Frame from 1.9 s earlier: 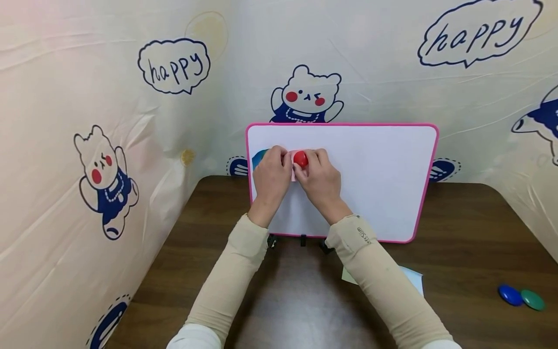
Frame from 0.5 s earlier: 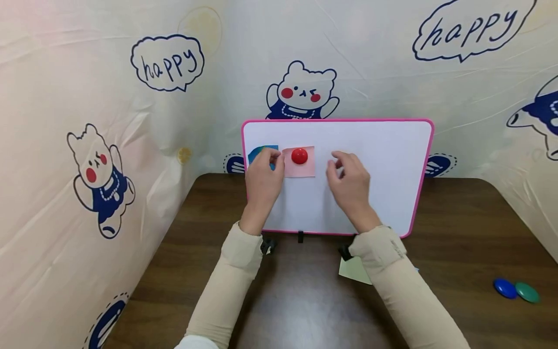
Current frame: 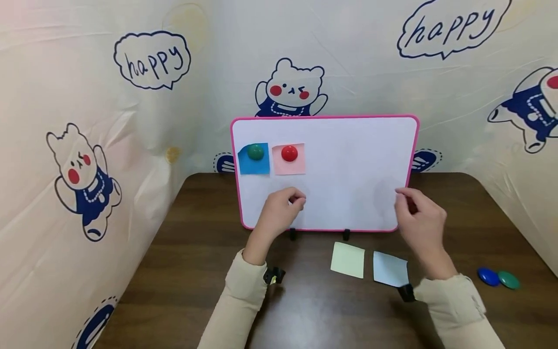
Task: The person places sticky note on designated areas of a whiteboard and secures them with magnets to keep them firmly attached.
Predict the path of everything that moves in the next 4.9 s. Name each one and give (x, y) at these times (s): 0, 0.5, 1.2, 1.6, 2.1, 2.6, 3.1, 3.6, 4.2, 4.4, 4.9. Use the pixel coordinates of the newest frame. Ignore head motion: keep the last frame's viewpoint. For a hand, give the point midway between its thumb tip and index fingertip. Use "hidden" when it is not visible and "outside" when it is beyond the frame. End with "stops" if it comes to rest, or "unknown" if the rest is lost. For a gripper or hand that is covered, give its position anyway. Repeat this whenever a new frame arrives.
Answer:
light green sticky note: (348, 260) (348, 260) (348, 260) (351, 254) (348, 253) (340, 240) (336, 226) (341, 213) (349, 211) (350, 212) (360, 207)
left hand: (297, 200) (320, 230) (329, 244) (327, 245) (329, 238) (327, 227) (322, 218) (321, 203) (316, 196) (314, 194) (316, 185)
right hand: (391, 192) (469, 241) (503, 271) (495, 279) (483, 278) stops

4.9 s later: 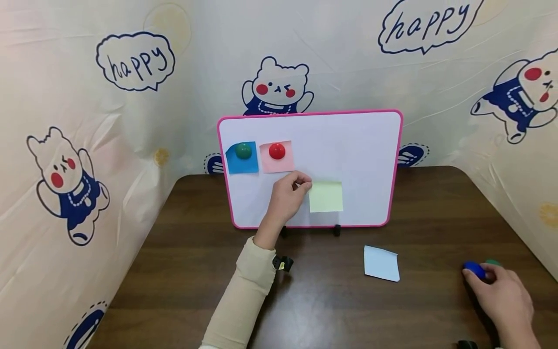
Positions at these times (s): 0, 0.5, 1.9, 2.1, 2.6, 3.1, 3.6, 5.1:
light green sticky note: (326, 196) (325, 181) (319, 156) stops
blue round magnet: (474, 270) (474, 271) (474, 270) (471, 269) (459, 256) (430, 222) (405, 206) (350, 167)
left hand: (303, 182) (302, 166) (295, 141) stops
right hand: (469, 270) (468, 270) (467, 266) (466, 265) (452, 254) (422, 223) (396, 208) (341, 168)

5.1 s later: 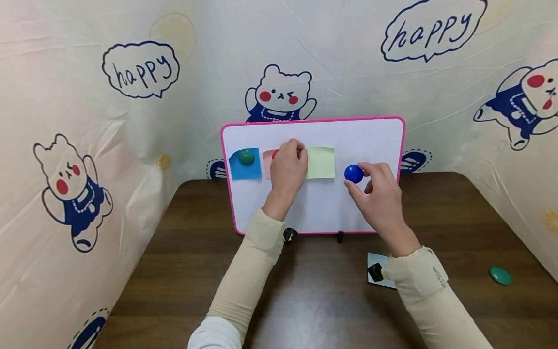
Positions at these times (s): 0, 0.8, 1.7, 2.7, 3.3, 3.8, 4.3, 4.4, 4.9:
blue round magnet: (353, 174) (329, 158) (320, 156) stops
left hand: (297, 149) (297, 150) (297, 150) (296, 150) (296, 151) (310, 182) (339, 218) (345, 224) (365, 243)
right hand: (345, 175) (319, 157) (311, 155) (310, 156) (315, 155) (362, 172) (444, 222) (463, 231) (520, 266)

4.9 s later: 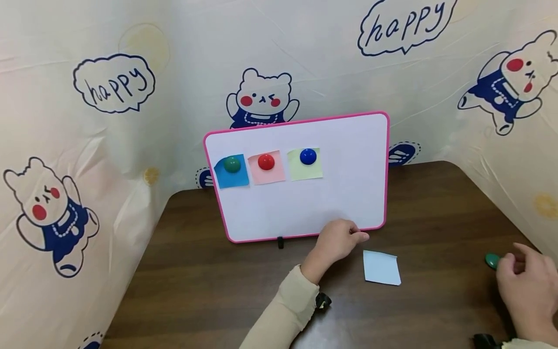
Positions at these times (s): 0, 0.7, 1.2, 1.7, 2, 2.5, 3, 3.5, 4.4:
light blue sticky note: (381, 268) (382, 268) (381, 271) (381, 265) (379, 256) (377, 250) (375, 247) stops
left hand: (356, 241) (358, 251) (361, 256) (358, 250) (356, 242) (354, 237) (354, 234) stops
right hand: (512, 254) (496, 259) (492, 264) (488, 263) (486, 264) (486, 266) (487, 265) (488, 268) (488, 270)

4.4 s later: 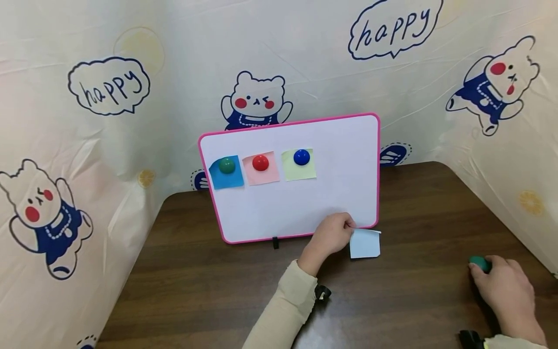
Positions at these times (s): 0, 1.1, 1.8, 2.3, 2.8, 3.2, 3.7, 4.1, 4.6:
light blue sticky note: (365, 243) (361, 237) (357, 222) (351, 201) (349, 188) (348, 182) (348, 178) (347, 171) (347, 165)
left hand: (346, 230) (342, 223) (336, 208) (329, 189) (326, 177) (325, 170) (326, 164) (325, 158) (324, 152)

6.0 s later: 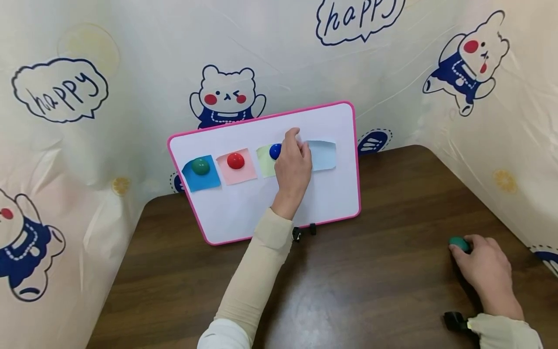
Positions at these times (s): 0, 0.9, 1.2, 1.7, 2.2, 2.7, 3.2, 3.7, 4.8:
green round magnet: (460, 244) (459, 243) (459, 243) (458, 243) (457, 243) (445, 240) (432, 225) (415, 208) (373, 180)
left hand: (295, 135) (296, 139) (298, 142) (300, 145) (304, 150) stops
right hand: (454, 243) (454, 242) (454, 242) (453, 242) (453, 243) (439, 238) (426, 226) (408, 212) (364, 182)

